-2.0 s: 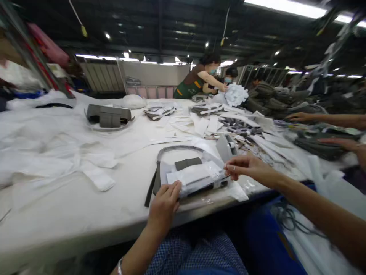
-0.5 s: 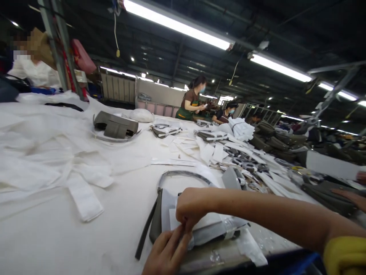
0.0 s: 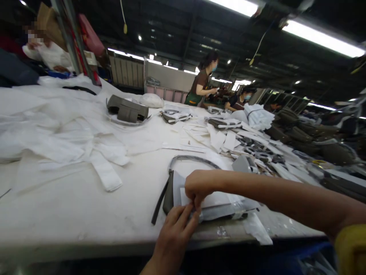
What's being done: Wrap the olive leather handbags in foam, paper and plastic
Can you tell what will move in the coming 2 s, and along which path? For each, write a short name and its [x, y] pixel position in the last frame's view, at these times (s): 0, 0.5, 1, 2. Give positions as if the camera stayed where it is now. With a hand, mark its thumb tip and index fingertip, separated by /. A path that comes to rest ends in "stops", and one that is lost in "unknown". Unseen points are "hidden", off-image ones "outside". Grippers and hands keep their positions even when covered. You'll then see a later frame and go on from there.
right hand: [198, 211]/[199, 204] [195, 205]/[195, 199] [196, 196]/[194, 193] [188, 195]/[187, 182]

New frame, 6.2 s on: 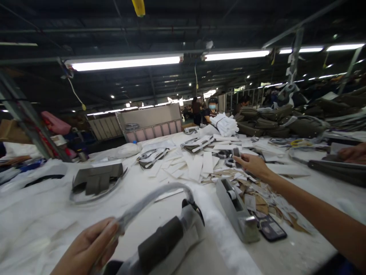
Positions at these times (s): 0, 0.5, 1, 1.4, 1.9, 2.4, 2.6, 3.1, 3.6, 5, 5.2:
olive leather handbag with white wrapping: [163, 243] outside outside outside [175, 251] [175, 237] [174, 245] outside outside outside outside
coiled olive strap with white band: [234, 157] [163, 247] [150, 234] [150, 239] [162, 225] [161, 221] [161, 220] [158, 223] [158, 244] hidden hidden
brown paper strip: hidden hidden hidden hidden hidden hidden hidden [192, 223] [166, 228] [151, 220] [150, 222]
left hand: [119, 226]/[112, 248] [131, 234]/[138, 249] [140, 235]/[151, 219] [142, 222]/[147, 219] [153, 217]/[151, 203] [151, 211]/[149, 204] [150, 212]/[151, 203] [150, 214]/[156, 205] [158, 231]/[167, 213] [158, 233]/[159, 205] [155, 237]/[160, 221]
right hand: [235, 158]/[239, 165] [167, 248]/[166, 241] [143, 249]/[138, 232] [203, 219]/[196, 218] [231, 177]/[230, 173] [228, 172]/[230, 171] [232, 170]/[233, 170] [208, 235]/[208, 246] [173, 241]/[170, 238] [161, 233]/[160, 233] [169, 227]/[161, 231]

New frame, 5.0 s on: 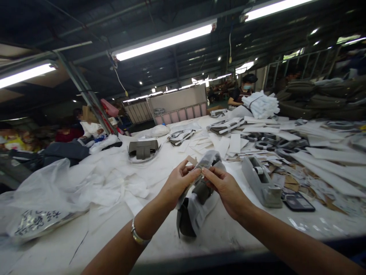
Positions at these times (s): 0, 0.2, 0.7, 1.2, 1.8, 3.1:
olive leather handbag with white wrapping: [197, 202] [196, 202] [197, 201] [200, 203] [205, 201] [203, 191]
brown paper strip: [194, 164] [195, 164] [203, 173] [204, 173] [202, 171] [196, 169]
left hand: [201, 169]/[197, 159] [200, 170]/[200, 166] [200, 174]/[199, 170] [201, 174]/[203, 172] [201, 181]/[205, 168] [199, 173]/[190, 165]
right hand: [202, 170]/[200, 173] [208, 166]/[201, 171] [206, 175]/[203, 174] [207, 172]/[204, 179] [204, 173]/[207, 178] unknown

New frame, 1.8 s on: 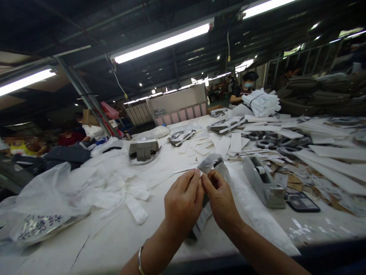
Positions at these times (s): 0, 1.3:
olive leather handbag with white wrapping: [204, 205] [202, 194]
left hand: [199, 184]/[203, 171] [197, 175]/[188, 167]

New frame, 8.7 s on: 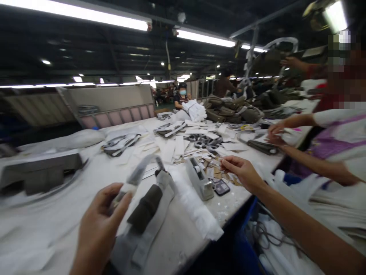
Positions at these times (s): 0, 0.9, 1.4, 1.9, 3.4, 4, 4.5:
olive leather handbag with white wrapping: [143, 220] [129, 225] [133, 223] [127, 228] [134, 234] [136, 235] [135, 230]
brown paper strip: [128, 189] [150, 183] [153, 184] [150, 185] [147, 188] [147, 188] [134, 187]
piece of clear tape: [219, 163] [131, 199] [140, 196] [140, 196] [138, 194] [141, 195] [129, 193]
left hand: [131, 193]/[124, 187] [136, 202]/[115, 180] [139, 202]/[118, 179] [138, 202]/[117, 179] [136, 200]/[136, 188] [140, 201]/[137, 187] [138, 193]/[137, 188]
right hand: [223, 162]/[221, 162] [131, 196]/[138, 202] [138, 195]/[150, 202] [142, 195]/[153, 204] [130, 201]/[137, 199] [143, 200]/[137, 198] [135, 190]/[133, 189]

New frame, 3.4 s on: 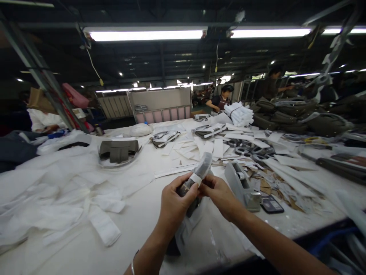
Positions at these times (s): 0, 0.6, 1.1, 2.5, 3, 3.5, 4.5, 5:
olive leather handbag with white wrapping: [189, 212] [191, 214] [190, 209] [189, 203] [189, 203] [189, 203] [189, 203] [189, 209]
brown paper strip: [196, 179] [196, 179] [186, 175] stops
brown hang tag with string: hidden hidden hidden [265, 185] [265, 198] [272, 182] [242, 266] [192, 217]
right hand: [195, 183]/[195, 185] [207, 185]/[198, 183] [201, 176]/[195, 175] [263, 178]/[263, 178] [260, 193]/[255, 195] [273, 170]/[270, 172] [231, 227]/[221, 220] [185, 205]/[183, 209]

